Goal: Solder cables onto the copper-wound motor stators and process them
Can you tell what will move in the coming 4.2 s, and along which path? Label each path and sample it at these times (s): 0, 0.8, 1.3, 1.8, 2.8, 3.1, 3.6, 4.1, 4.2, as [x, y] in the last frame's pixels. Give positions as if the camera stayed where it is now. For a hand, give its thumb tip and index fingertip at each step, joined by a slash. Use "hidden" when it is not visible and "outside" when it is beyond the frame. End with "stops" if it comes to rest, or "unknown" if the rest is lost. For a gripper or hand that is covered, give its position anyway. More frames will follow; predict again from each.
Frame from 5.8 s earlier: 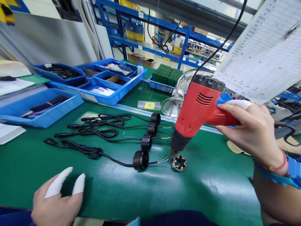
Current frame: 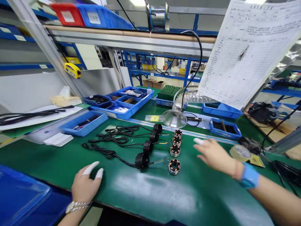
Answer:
four black cables with end caps: [118, 142] [118, 142] [118, 142] [121, 141] [113, 153] [115, 155] [121, 151] stops
bunch of copper-wound stators: [175, 151] [175, 151] [175, 150] [175, 149] [171, 158] stops
left hand: [101, 168]/[99, 163] [153, 114]/[152, 113] [137, 94]/[136, 91] [120, 130]/[127, 126] [99, 155]/[109, 145] [101, 160]/[115, 142] [107, 155]/[123, 138] stops
right hand: [203, 151]/[199, 146] [177, 138]/[175, 132] [178, 138]/[176, 134] [179, 138]/[176, 134] [177, 160]/[175, 149] [172, 162]/[173, 151] [176, 159]/[175, 151] [177, 163]/[172, 152] [177, 163]/[172, 152]

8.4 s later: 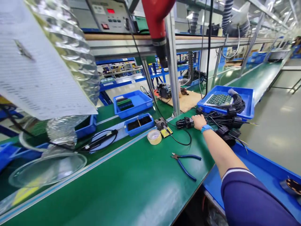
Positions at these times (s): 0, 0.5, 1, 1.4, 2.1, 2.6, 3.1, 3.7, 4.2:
large bundle of black capped cables: [212, 122] [274, 122] hidden hidden hidden hidden hidden hidden hidden
right hand: [195, 123]/[192, 119] [263, 113]/[268, 98] unknown

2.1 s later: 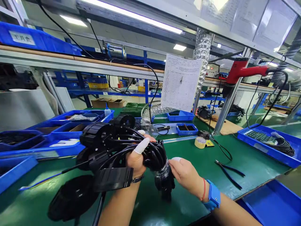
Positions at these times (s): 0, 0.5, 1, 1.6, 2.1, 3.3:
large bundle of black capped cables: [129, 151] [125, 155] [116, 154] [117, 157] [98, 153] [100, 159]
clear plastic wrap strip: [163, 172] [160, 175] [157, 173] [161, 169] [168, 179] [155, 184]
left hand: [148, 140]/[144, 134] [142, 139]/[138, 134] [130, 136]/[126, 133] [136, 142]/[132, 135] [121, 137]/[113, 133] [116, 138]/[111, 135]
right hand: [172, 166]/[166, 165] [173, 162]/[172, 166] [188, 210]/[182, 206] [175, 157]/[172, 159] [203, 225]/[197, 221] outside/[202, 225]

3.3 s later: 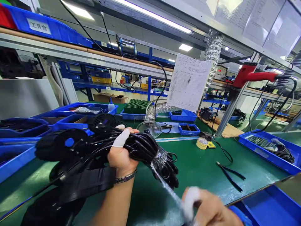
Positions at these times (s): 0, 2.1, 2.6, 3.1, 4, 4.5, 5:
large bundle of black capped cables: [115, 151] hidden hidden hidden [160, 168] [156, 171] [156, 171]
clear plastic wrap strip: [166, 179] [215, 187] hidden hidden hidden hidden hidden
right hand: [210, 224]/[211, 221] [211, 186]/[216, 201] unknown

